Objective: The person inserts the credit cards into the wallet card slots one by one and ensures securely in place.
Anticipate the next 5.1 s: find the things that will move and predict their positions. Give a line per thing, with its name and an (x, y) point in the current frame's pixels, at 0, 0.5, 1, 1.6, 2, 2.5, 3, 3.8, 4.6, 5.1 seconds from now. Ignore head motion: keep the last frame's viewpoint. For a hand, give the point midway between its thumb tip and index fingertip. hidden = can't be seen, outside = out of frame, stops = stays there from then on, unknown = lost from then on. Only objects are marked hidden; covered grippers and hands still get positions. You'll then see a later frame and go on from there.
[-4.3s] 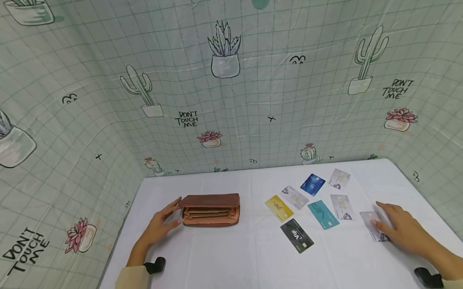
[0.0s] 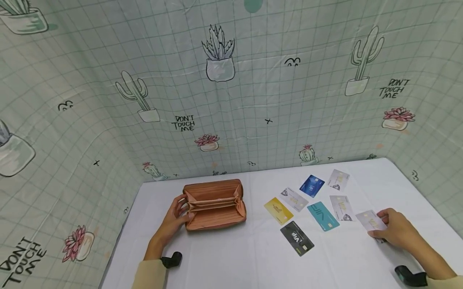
brown leather zip wallet: (215, 205) (214, 202) (214, 202) (217, 207) (218, 207) (220, 208) (220, 208) (222, 210) stops
silver VIP card: hidden hidden (375, 222) (348, 213) (318, 204) (286, 198) (259, 188) (222, 180) (207, 185) (205, 189)
left hand: (193, 203) (193, 205) (193, 206) (195, 207) (196, 208) (196, 209) stops

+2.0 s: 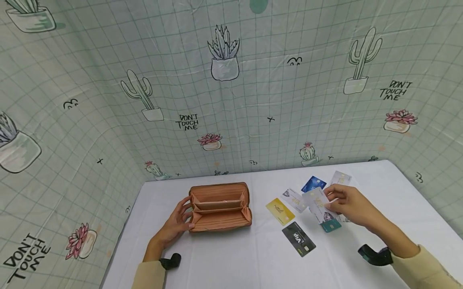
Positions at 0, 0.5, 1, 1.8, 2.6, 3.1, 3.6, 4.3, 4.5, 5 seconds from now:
silver VIP card: (320, 205) (288, 198) (261, 188) (224, 180) (209, 185) (207, 189) stops
right hand: (324, 199) (293, 193) (268, 183) (230, 176) (215, 180) (213, 182) (210, 187) (209, 187) (213, 185) (213, 190)

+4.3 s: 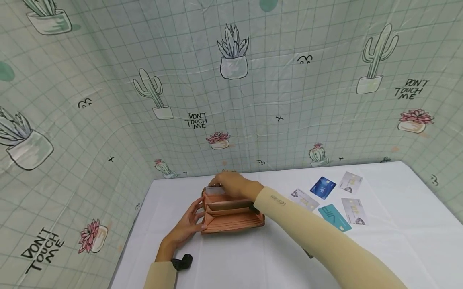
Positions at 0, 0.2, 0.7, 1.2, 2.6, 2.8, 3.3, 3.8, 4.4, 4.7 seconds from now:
right hand: (217, 186) (221, 184) (221, 189) (220, 194) (329, 205) (340, 207) (340, 213) (334, 215) stops

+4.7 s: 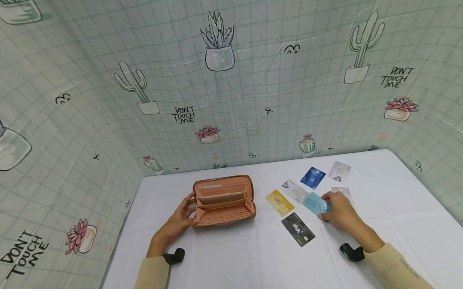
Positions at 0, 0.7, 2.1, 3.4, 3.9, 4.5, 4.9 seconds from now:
teal VIP card: (316, 205) (311, 201) (238, 171) (233, 180) (233, 181) stops
right hand: (321, 206) (316, 197) (246, 169) (238, 178) (237, 178) (239, 183) (239, 183)

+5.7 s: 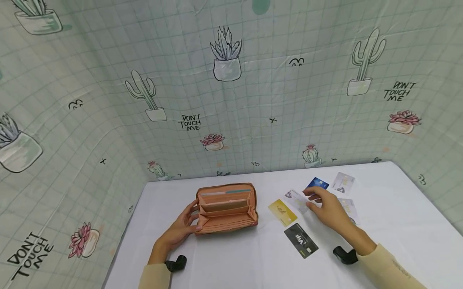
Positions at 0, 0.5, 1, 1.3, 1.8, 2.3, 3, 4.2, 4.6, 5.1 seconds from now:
silver VIP card: (349, 208) (349, 208) (347, 210) (347, 208) (339, 206) (335, 205) (322, 202) (242, 184) (226, 184) (214, 184)
right hand: (305, 196) (340, 205) (351, 208) (348, 206) (344, 206) (342, 207) (329, 197) (250, 180) (233, 181) (222, 181)

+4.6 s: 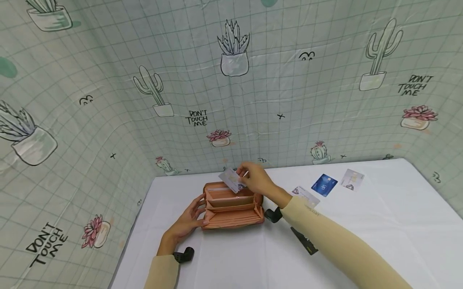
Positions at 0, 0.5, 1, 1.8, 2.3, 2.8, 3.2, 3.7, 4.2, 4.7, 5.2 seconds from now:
silver VIP card: (233, 180) (222, 180) (219, 180) (218, 185) (217, 188) (217, 190) stops
right hand: (240, 177) (229, 177) (226, 178) (224, 180) (221, 182) (222, 185) (221, 188) (222, 188) (220, 191) stops

